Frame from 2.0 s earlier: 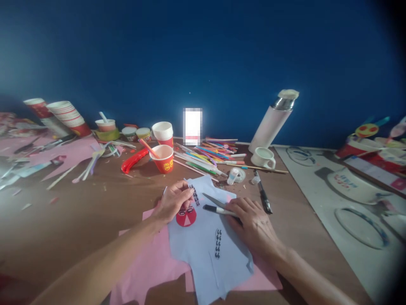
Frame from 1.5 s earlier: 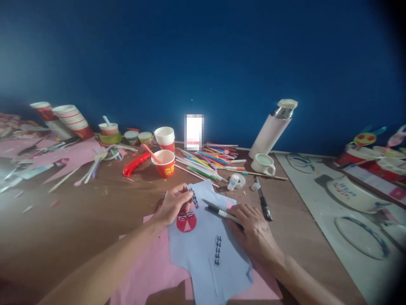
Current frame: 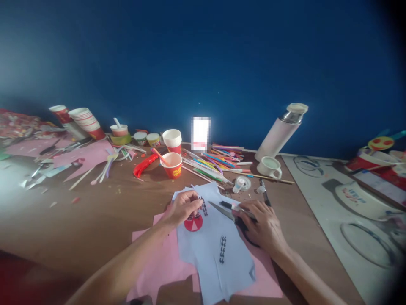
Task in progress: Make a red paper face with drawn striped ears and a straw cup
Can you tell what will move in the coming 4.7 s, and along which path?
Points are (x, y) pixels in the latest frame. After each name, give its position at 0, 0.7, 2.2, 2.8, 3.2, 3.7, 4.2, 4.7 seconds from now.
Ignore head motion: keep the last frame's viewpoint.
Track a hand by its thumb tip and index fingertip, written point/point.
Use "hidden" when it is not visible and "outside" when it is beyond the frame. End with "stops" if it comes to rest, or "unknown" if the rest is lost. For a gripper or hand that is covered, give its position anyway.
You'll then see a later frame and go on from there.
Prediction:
red paper face: (193, 221) (193, 221) (193, 221) (197, 214) (205, 218) (211, 210) (198, 225) (197, 227)
striped paper ear: (203, 206) (202, 204) (216, 225) hidden hidden hidden hidden hidden
left hand: (204, 201)/(198, 207) (203, 199)/(197, 203) (190, 221)/(190, 216) (194, 209)/(189, 211) (207, 215)/(202, 217) (202, 205)/(201, 203) (196, 219)/(193, 224) (194, 218)/(194, 224)
right hand: (241, 212)/(239, 209) (216, 210)/(212, 210) (226, 227)/(223, 231) (226, 212)/(224, 211) (206, 231)/(209, 214) (217, 212)/(213, 213) (224, 234)/(219, 228) (210, 262)/(204, 246)

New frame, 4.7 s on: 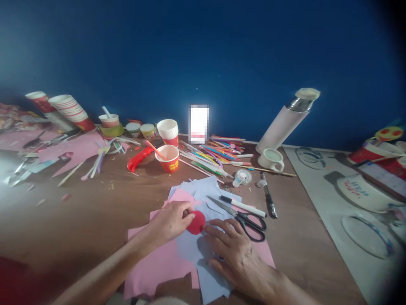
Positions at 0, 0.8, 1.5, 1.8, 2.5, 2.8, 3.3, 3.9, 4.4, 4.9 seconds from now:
red paper face: (195, 222) (215, 228) (207, 234) (203, 227) stops
white glue stick: (239, 179) (239, 179) (239, 179) (239, 179) (239, 179) (239, 179) (239, 179) (249, 181) (237, 200) (217, 217)
left hand: (192, 214)/(191, 220) (190, 229)/(204, 230) (200, 232)/(204, 235) (197, 223)/(198, 230) (202, 247)/(207, 235) (201, 252)/(205, 237) (200, 248)/(206, 238) (199, 247)/(206, 238) (197, 243)/(204, 237) (221, 220)/(221, 213)
right hand: (209, 259)/(203, 242) (226, 236)/(222, 223) (224, 232)/(222, 233) (221, 243)/(215, 242) (211, 247)/(207, 241) (214, 247)/(207, 244) (248, 196)/(247, 191) (247, 184)/(246, 182) (234, 209)/(233, 206) (221, 227)/(217, 230)

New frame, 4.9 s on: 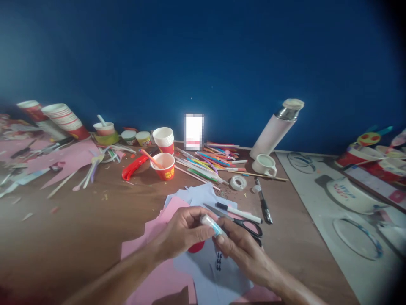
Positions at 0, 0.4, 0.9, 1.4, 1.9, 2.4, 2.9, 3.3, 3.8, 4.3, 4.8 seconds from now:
white glue stick: (213, 226) (213, 220) (214, 219) (214, 221) (213, 222) (212, 222) (213, 222) (236, 218) (216, 226) (203, 224) (204, 226)
left hand: (217, 229)/(217, 221) (211, 216)/(211, 216) (211, 216)/(212, 215) (210, 217)/(210, 218) (210, 218)/(210, 219) (211, 219)/(210, 220) (212, 220)/(213, 220) (204, 223)/(206, 213) (193, 266)/(199, 250) (195, 264)/(199, 249) (193, 258)/(199, 249)
right hand: (217, 236)/(213, 239) (223, 229)/(224, 243) (222, 232)/(224, 235) (222, 234)/(224, 236) (225, 228)/(227, 243) (227, 220)/(227, 248) (224, 228)/(218, 225) (240, 216)/(234, 214) (213, 227)/(214, 225) (201, 229)/(203, 222) (202, 230)/(203, 225)

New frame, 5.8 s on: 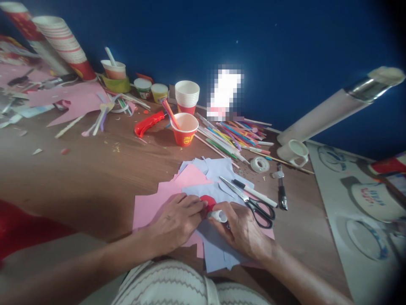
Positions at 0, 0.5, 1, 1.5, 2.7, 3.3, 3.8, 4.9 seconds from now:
white glue stick: (218, 216) (226, 207) (221, 195) (223, 200) (230, 190) (248, 198) (249, 205) (233, 200)
left hand: (200, 219)/(204, 216) (201, 218)/(202, 219) (200, 217)/(205, 216) (201, 218)/(204, 217) (201, 218)/(205, 217) (199, 216)/(206, 218) (222, 207)/(224, 199) (242, 199)/(234, 201)
right hand: (214, 218)/(214, 215) (221, 209)/(222, 206) (216, 199)/(218, 194) (218, 202)/(220, 199) (228, 189)/(228, 187) (258, 202)/(254, 198) (255, 213)/(248, 199) (240, 214)/(239, 213)

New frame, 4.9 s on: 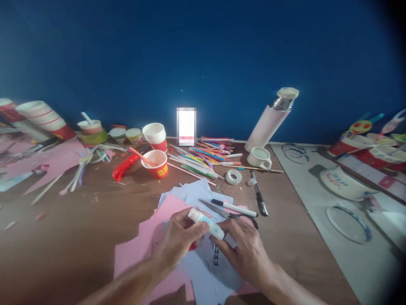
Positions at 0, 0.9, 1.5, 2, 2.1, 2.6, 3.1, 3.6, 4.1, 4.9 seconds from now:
white glue stick: (206, 224) (209, 229) (208, 225) (208, 226) (208, 224) (208, 223) (208, 227) (209, 228) (233, 200) (246, 189)
left hand: (208, 222)/(207, 225) (216, 231)/(212, 230) (211, 226)/(210, 225) (212, 227)/(210, 225) (210, 225)/(209, 223) (210, 225)/(209, 226) (212, 228)/(210, 228) (214, 232)/(206, 232) (206, 221)/(207, 212) (192, 224)/(196, 228)
right hand: (215, 237)/(217, 236) (221, 229)/(214, 257) (220, 229)/(219, 257) (220, 230)/(217, 258) (217, 235)/(217, 248) (218, 233)/(219, 251) (219, 229)/(217, 255) (215, 241)/(214, 234) (231, 209)/(233, 208) (247, 194)/(254, 181)

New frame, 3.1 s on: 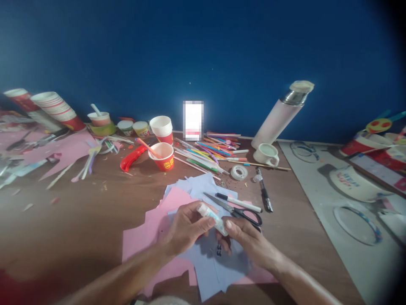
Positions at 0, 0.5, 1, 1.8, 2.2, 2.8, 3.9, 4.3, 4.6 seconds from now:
striped paper ear: (219, 247) (219, 247) (219, 247) (219, 247) (219, 247) (214, 239) (214, 243) (213, 238) (213, 239)
white glue stick: (213, 218) (213, 219) (238, 194) (252, 184) stops
left hand: (218, 218)/(214, 219) (219, 222)/(211, 222) (212, 211)/(213, 203) (197, 214)/(201, 219) (189, 233)/(196, 236) (192, 235)/(197, 238) (195, 237)/(203, 239) (197, 240)/(205, 242) (198, 239)/(206, 240)
right hand: (225, 220)/(221, 245) (219, 231)/(219, 225) (236, 203)/(238, 202) (253, 189)/(260, 177) (226, 224)/(219, 224) (227, 226)/(227, 231) (220, 231)/(217, 237) (215, 235)/(217, 241) (216, 236)/(216, 240)

